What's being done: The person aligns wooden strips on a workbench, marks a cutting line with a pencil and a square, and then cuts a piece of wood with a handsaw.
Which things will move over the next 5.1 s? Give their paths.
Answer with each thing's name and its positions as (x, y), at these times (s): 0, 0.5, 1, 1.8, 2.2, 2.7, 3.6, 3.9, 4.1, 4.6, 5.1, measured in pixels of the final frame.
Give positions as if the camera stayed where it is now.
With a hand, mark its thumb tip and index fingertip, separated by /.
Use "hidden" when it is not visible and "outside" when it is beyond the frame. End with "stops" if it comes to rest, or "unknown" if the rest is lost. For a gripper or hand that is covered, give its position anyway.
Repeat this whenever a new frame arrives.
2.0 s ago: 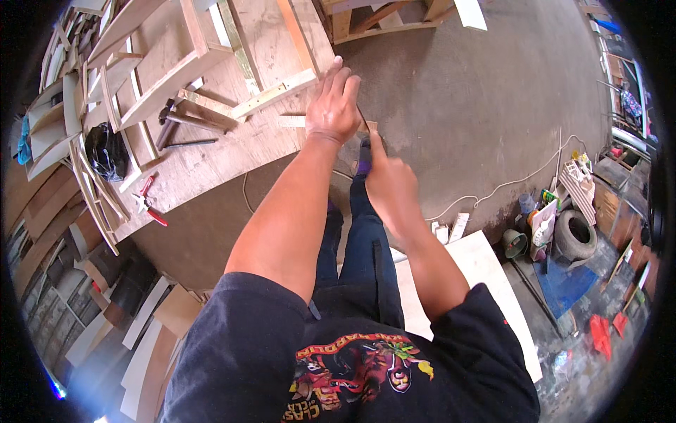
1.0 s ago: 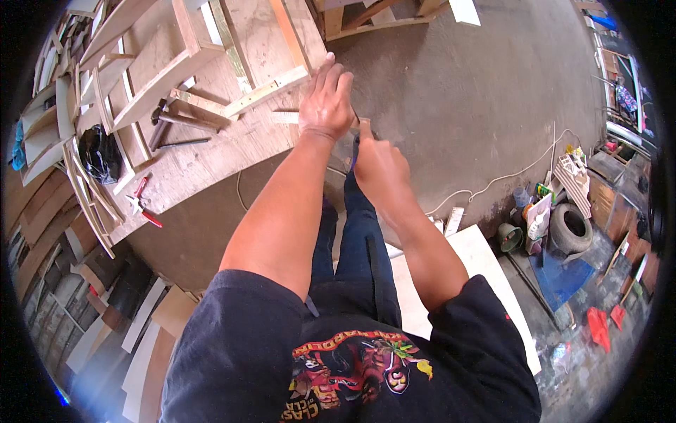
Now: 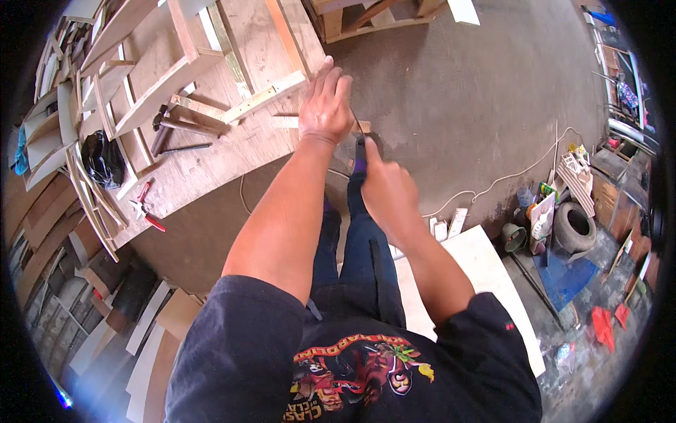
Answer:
red hacksaw blade: (361, 130) (361, 134) (360, 135) (361, 132) (355, 118) (360, 131) (354, 118) (356, 122) (357, 121) (357, 125) (360, 132)
right hand: (375, 174)/(372, 144) (377, 178)/(372, 144) (375, 177)/(371, 143) (373, 171)/(372, 140) (368, 164)/(367, 134) (372, 175)/(372, 141) (368, 163)/(367, 130) (370, 167)/(369, 135) stops

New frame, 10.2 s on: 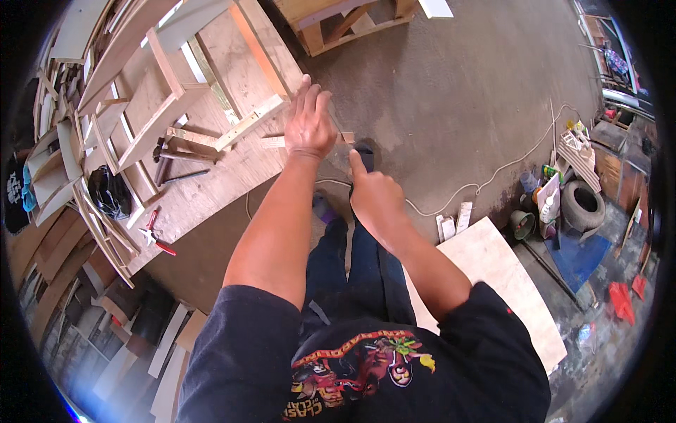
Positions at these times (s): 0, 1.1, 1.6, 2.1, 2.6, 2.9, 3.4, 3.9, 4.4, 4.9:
red hacksaw blade: (345, 142) (344, 135) (346, 141) (343, 135) (341, 131) (341, 132) (340, 130) (340, 128) (343, 134) (347, 142)

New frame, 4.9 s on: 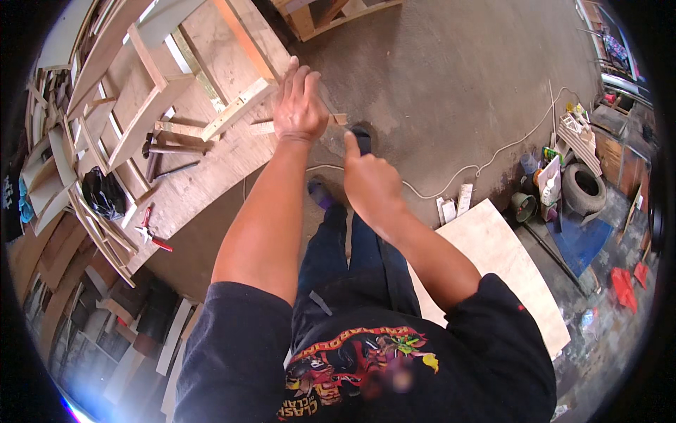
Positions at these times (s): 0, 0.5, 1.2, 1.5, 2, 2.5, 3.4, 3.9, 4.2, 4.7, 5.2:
red hacksaw blade: (340, 125) (339, 122) (333, 113) (333, 114) (333, 113) (337, 118) (332, 114) (336, 116) (333, 114) (335, 116) (339, 120)
right hand: (356, 170)/(353, 141) (349, 162)/(353, 147) (351, 149)/(346, 124) (347, 152)/(342, 124) (348, 158)/(349, 137) (351, 161)/(350, 138) (344, 146)/(338, 119) (348, 155)/(346, 125) (350, 151)/(346, 124) (348, 155)/(346, 131) (355, 159)/(352, 138)

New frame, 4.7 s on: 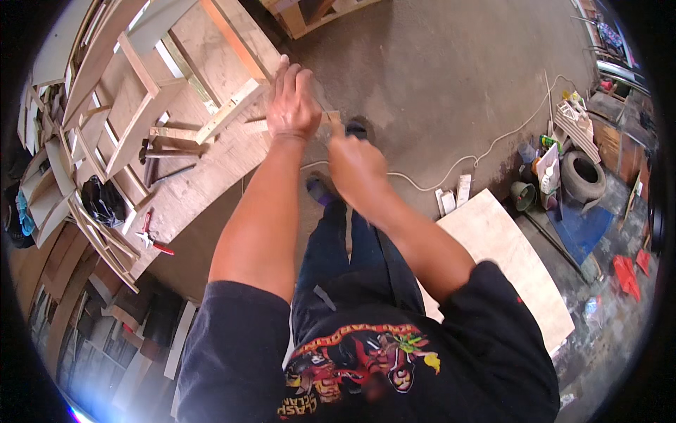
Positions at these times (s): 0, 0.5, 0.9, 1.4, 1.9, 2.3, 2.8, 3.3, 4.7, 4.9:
short wooden strip: (292, 122) (293, 122) (293, 124) (291, 126) (292, 122) (292, 126) (292, 126) (293, 126) (295, 131) (304, 135)
left hand: (306, 86)/(308, 73) (306, 88)/(307, 73) (304, 88)/(307, 73) (306, 87)/(307, 74) (306, 87)/(308, 74) (304, 92)/(307, 77) (305, 93)/(308, 78) (306, 93)/(308, 78) (304, 93)/(300, 77) (299, 101)/(294, 85)
right hand: (342, 154)/(339, 130) (350, 158)/(346, 137) (338, 152)/(340, 149) (338, 152)/(335, 127) (340, 154)/(337, 125) (346, 169)/(345, 147) (346, 167)/(344, 153) (348, 164)/(344, 149) (316, 117)/(318, 122) (321, 127)/(322, 127)

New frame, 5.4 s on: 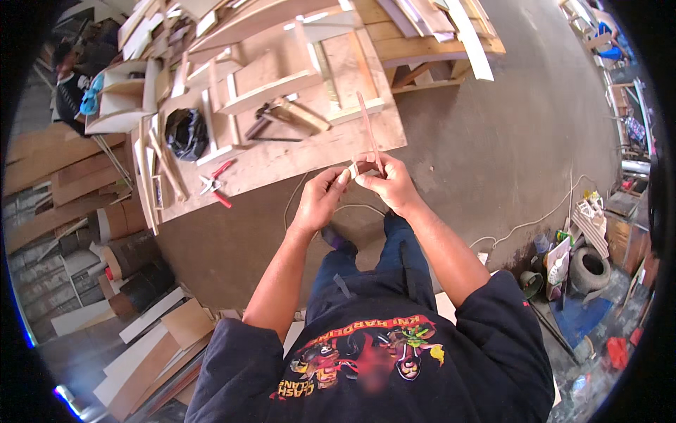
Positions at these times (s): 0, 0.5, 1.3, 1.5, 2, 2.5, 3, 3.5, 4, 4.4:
red hacksaw blade: (375, 149) (275, 202) (400, 206) (433, 187) (437, 151) (416, 154) (417, 151) (416, 150) (417, 150) (412, 153)
short wooden strip: (351, 172) (246, 229) (371, 215) (400, 206) (406, 162) (379, 146) (376, 147) stops
left hand: (346, 174)/(350, 177) (218, 205)/(232, 208) (356, 202)/(364, 209) (397, 185)/(404, 182) (405, 163)/(406, 154) (369, 148)/(350, 144) (361, 134)/(345, 161) (393, 143)/(347, 162) (397, 143)/(346, 162) (377, 145)/(347, 166)
right hand: (358, 179)/(353, 164) (261, 218)/(261, 214) (371, 212)/(374, 211) (404, 196)/(404, 197) (418, 157)/(416, 159) (402, 144)/(401, 149) (403, 145)/(400, 149) (401, 148)/(397, 152) (407, 147)/(407, 151) (399, 150)/(399, 154)

